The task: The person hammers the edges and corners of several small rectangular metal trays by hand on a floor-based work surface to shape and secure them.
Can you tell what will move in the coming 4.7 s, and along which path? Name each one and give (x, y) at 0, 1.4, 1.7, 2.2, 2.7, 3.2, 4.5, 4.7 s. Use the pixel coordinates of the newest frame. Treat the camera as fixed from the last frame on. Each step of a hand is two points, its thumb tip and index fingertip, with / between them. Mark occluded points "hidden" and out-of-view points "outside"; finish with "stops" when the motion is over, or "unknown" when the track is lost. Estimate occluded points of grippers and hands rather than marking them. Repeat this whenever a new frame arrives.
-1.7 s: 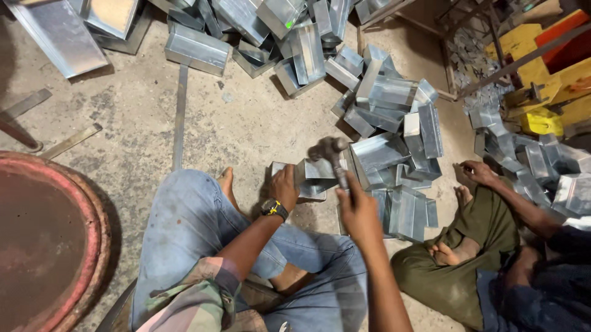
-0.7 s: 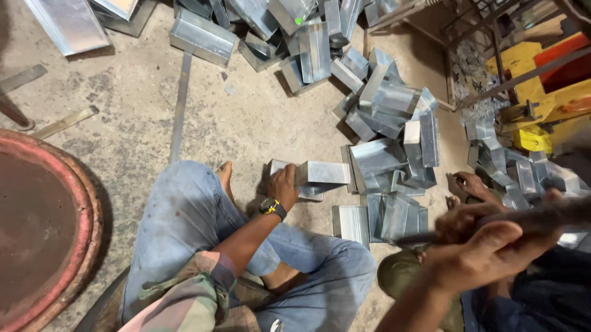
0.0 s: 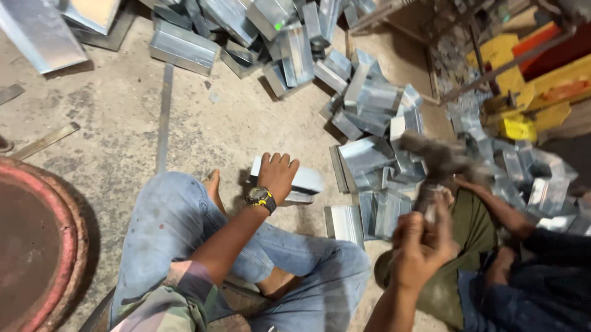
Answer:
ball-peen hammer: (434, 180) (341, 199) (360, 210) (319, 193) (404, 215) (344, 190) (329, 192) (356, 189)
small rectangular metal tray: (288, 177) (291, 176) (282, 183) (272, 191) (286, 175) (287, 165) (312, 182) (315, 183)
left hand: (288, 172)/(292, 168) (290, 177)/(296, 172) (286, 176)/(284, 171) (282, 179)/(271, 168) (286, 181)/(293, 167) (287, 168)/(291, 163) (287, 188)/(287, 174) (286, 188)/(287, 175)
right hand: (415, 215)/(437, 196) (335, 224)/(348, 208) (348, 235)/(364, 219) (318, 223)/(329, 204) (379, 242)/(402, 228) (332, 224)/(345, 209) (327, 224)/(338, 203) (342, 229)/(359, 207)

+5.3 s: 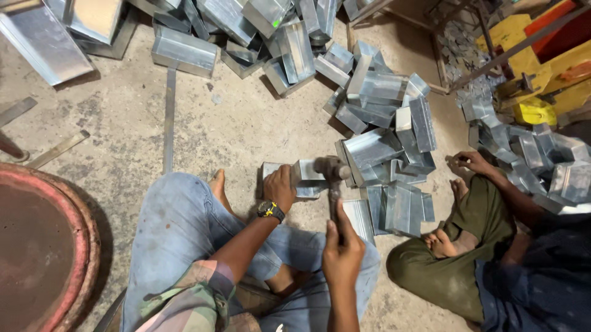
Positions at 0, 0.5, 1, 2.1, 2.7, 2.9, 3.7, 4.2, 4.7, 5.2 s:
ball-peen hammer: (333, 186) (336, 179) (351, 187) (350, 207) (359, 216) (358, 214) (383, 219) (376, 217) (360, 216) (353, 207)
small rectangular metal tray: (316, 174) (313, 173) (310, 169) (293, 207) hidden hidden hidden hidden hidden hidden
small rectangular metal tray: (356, 221) (356, 221) (356, 221) (356, 221) (356, 221) (356, 221) (346, 196) (289, 176) (291, 181) (294, 180)
left hand: (291, 183)/(290, 168) (291, 183)/(288, 167) (293, 170)/(296, 162) (292, 197)/(278, 190) (290, 49)/(266, 40) (304, 164)/(304, 161) (352, 207)/(348, 207) (293, 200)/(293, 189) (277, 173)/(275, 164) (309, 173)/(292, 144)
right hand: (330, 224)/(340, 201) (334, 217)/(345, 194) (346, 221)/(357, 202) (343, 229)/(354, 215) (349, 227)/(359, 217) (345, 230)/(358, 222) (370, 238)/(377, 228) (362, 233)/(373, 223) (347, 229)/(360, 219) (340, 231)/(357, 215)

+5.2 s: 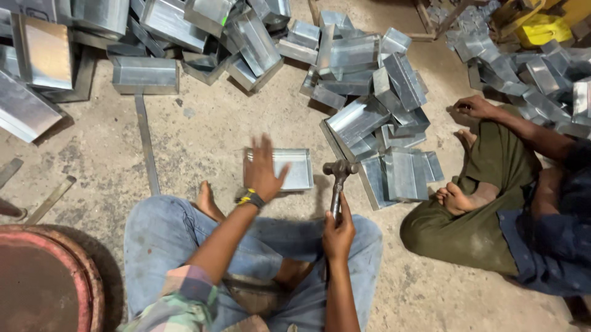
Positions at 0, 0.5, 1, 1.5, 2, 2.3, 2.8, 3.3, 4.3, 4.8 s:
ball-peen hammer: (338, 185) (330, 186) (340, 167) (341, 177) (378, 189) (335, 185) (340, 176) (351, 165) (352, 182) (332, 174)
small rectangular metal tray: (279, 170) (281, 157) (277, 176) (290, 166) (287, 148) (285, 151) (283, 157) (280, 174) (282, 164) (279, 165)
left hand: (287, 160)/(263, 135) (290, 158)/(277, 131) (286, 183)/(274, 150) (275, 159)/(275, 148) (290, 163)/(280, 128) (290, 164)/(278, 128) (289, 173)/(277, 136) (285, 191)/(273, 153) (286, 173)/(284, 156) (277, 171)/(278, 153)
right hand: (329, 212)/(343, 193) (324, 214)/(335, 195) (328, 197)/(342, 178) (334, 204)/(347, 187) (354, 223)/(369, 208) (330, 208)/(338, 192) (331, 207)/(339, 190) (337, 200)/(347, 182) (341, 215)/(354, 198) (330, 204)/(337, 187)

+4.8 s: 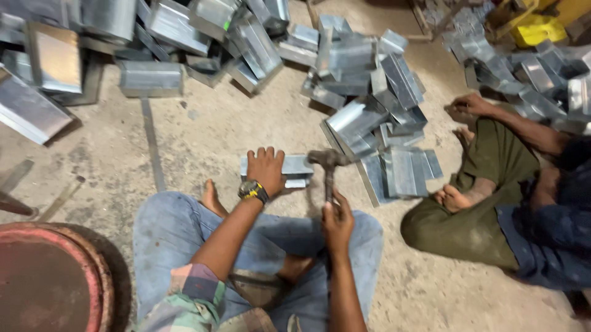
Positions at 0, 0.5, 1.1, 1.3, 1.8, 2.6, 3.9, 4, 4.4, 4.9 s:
ball-peen hammer: (329, 175) (330, 177) (302, 184) (338, 181) (330, 178) (315, 167) (320, 178) (311, 180) (321, 181) (307, 180)
small rectangular metal tray: (277, 168) (294, 169) (292, 175) (274, 172) (275, 167) (264, 171) (264, 173) (265, 174) (286, 172) (285, 172)
left hand: (276, 174)/(277, 157) (264, 184)/(255, 168) (261, 174)/(257, 163) (265, 164)/(266, 157) (256, 167)/(251, 145) (265, 166)/(266, 161) (266, 170)/(269, 163) (265, 172)/(268, 162) (252, 183)/(244, 164) (266, 183)/(258, 168)
right hand: (328, 205)/(334, 188) (315, 208)/(328, 194) (298, 213)/(308, 193) (328, 221)/(343, 198) (328, 211)/(338, 190) (321, 191)/(331, 172) (317, 212)/(325, 194) (313, 210)/(319, 192) (314, 218)/(328, 197) (297, 212)/(308, 196)

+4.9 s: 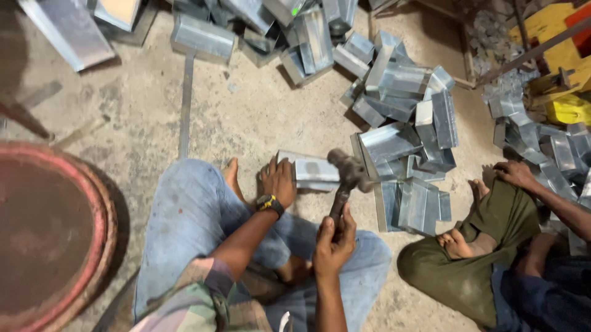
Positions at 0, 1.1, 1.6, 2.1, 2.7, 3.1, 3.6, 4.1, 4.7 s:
ball-peen hammer: (344, 188) (382, 167) (380, 192) (394, 188) (359, 194) (359, 203) (355, 209) (348, 211) (331, 203)
small rectangular metal tray: (314, 172) (318, 165) (312, 162) (302, 166) (304, 174) (299, 191) outside hidden hidden
left hand: (292, 178)/(289, 162) (318, 156)/(320, 152) (290, 160)/(288, 139) (299, 164)/(302, 159) (302, 168)/(305, 161) (301, 190)/(287, 183) outside (277, 158)/(273, 153) (360, 192)/(363, 172)
right hand: (327, 217)/(341, 204) (379, 206)/(391, 185) (371, 219)/(382, 203) (373, 220)/(390, 205) (348, 220)/(360, 207) (351, 224)/(361, 212) (345, 222)/(357, 213) (337, 225)/(349, 215) (325, 223)/(337, 208)

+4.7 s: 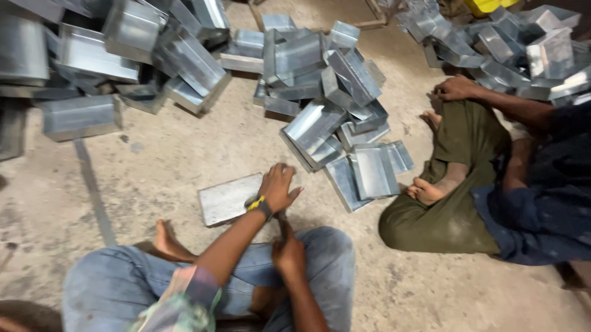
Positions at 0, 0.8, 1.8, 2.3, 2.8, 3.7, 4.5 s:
ball-peen hammer: (275, 214) (272, 212) (284, 208) (345, 209) (295, 189) (292, 192) (306, 193)
small rectangular metal tray: (313, 126) (292, 162) (238, 197) (240, 174) (234, 170) (237, 205) (232, 194)
small rectangular metal tray: (319, 149) (311, 183) (300, 188) stops
left hand: (301, 189)/(295, 168) (312, 202)/(308, 191) (243, 225)/(242, 205) (245, 174)/(225, 149) (243, 179)/(224, 151) (248, 216)/(231, 180) (246, 203)/(228, 173)
right hand: (275, 238)/(284, 216) (269, 240)/(275, 233) (285, 232)/(291, 215) (317, 248)/(339, 229) (295, 225)/(303, 206) (292, 226)/(298, 206) (304, 222)/(312, 204)

